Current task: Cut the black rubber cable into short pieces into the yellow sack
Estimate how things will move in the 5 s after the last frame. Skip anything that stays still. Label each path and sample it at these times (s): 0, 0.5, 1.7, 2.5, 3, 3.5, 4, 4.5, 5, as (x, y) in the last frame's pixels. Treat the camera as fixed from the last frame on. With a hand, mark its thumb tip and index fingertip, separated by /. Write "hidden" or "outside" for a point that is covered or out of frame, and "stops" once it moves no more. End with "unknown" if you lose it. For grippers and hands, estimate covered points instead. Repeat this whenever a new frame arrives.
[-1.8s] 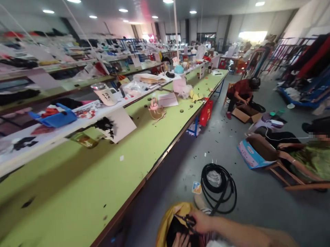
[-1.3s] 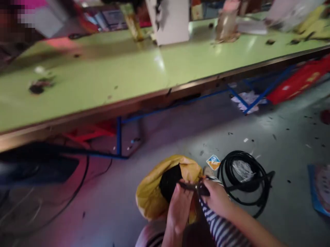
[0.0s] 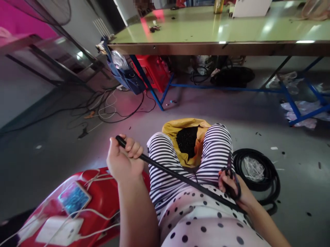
black rubber cable: (168, 171) (181, 155) (170, 165) (174, 155) (175, 154) (177, 155) (177, 155) (178, 153) (182, 152)
black scissors: (230, 176) (199, 158) (193, 171) (189, 159) (190, 157) (191, 155) (190, 154) (193, 154) (195, 153)
left hand: (110, 137)/(122, 138) (168, 133)/(172, 136) (161, 134)/(159, 143) (166, 135)/(169, 138) (168, 142)/(169, 140) (164, 142)/(166, 142) (162, 141)/(165, 146) (163, 139)/(164, 146) (168, 133)/(172, 138)
right hand: (221, 176)/(220, 179) (185, 164)/(193, 159) (182, 176)/(187, 171) (177, 167)/(187, 163) unknown

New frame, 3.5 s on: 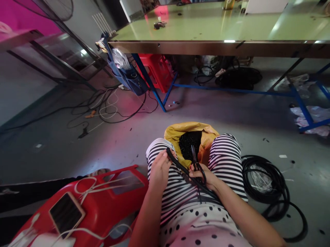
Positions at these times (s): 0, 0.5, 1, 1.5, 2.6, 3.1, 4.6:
black rubber cable: (183, 169) (183, 170) (184, 169) (188, 165) (189, 182) stops
black scissors: (196, 165) (196, 164) (199, 163) (201, 163) (199, 155) (196, 157) (195, 158)
left hand: (168, 152)/(170, 151) (166, 150)/(169, 155) (167, 147)/(168, 155) (172, 141)/(177, 145) (187, 143)/(188, 143) (187, 146)/(186, 145) (186, 147)/(187, 146)

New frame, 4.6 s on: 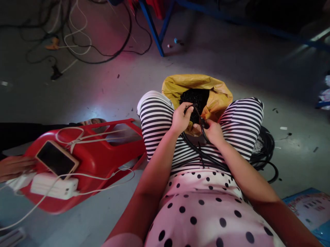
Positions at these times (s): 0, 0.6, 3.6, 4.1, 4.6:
black scissors: (201, 121) (201, 122) (195, 125) stops
left hand: (192, 108)/(193, 106) (192, 107)/(192, 105) (190, 119)/(191, 118) stops
right hand: (193, 124)/(204, 129) (192, 124)/(204, 130) (189, 122)/(195, 129) unknown

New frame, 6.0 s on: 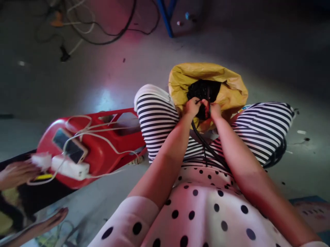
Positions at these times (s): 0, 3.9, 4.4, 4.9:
black rubber cable: (200, 138) hidden hidden (195, 150)
black scissors: (209, 107) hidden hidden (209, 121)

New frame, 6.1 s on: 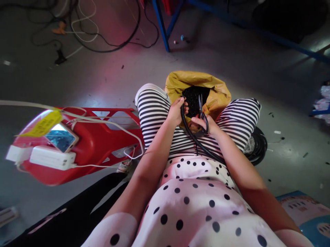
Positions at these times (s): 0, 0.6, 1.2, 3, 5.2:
black rubber cable: (191, 134) (188, 135) (188, 138) (188, 139) (207, 133)
black scissors: (202, 114) (203, 114) (200, 117) hidden (209, 109)
left hand: (186, 95)/(185, 100) (185, 94)/(185, 99) (191, 101)/(190, 103) (191, 103)/(192, 102) (108, 211)/(122, 212)

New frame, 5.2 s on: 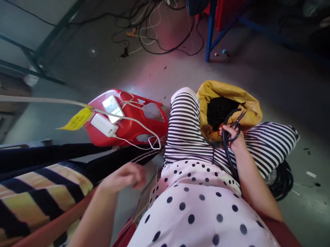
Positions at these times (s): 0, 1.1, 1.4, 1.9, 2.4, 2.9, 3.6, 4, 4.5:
black rubber cable: (227, 148) (210, 143) (206, 146) (206, 146) (206, 147) (206, 148) stops
black scissors: (236, 124) (230, 125) (245, 120) (233, 124) (224, 129) stops
left hand: (134, 182)/(141, 188) (223, 105)/(222, 107) (226, 118)/(227, 118) (221, 113)/(223, 110) (220, 112)/(222, 110) (221, 113)/(223, 111) (220, 113)/(222, 112) (218, 114)/(221, 113) (218, 117)/(221, 117)
right hand: (222, 126)/(226, 128) (218, 124)/(222, 131) (234, 118)/(231, 122) (226, 119)/(226, 127) (215, 127)/(219, 134) (217, 126)/(219, 134) (217, 124)/(219, 135) (215, 124)/(220, 137) (217, 123)/(218, 135)

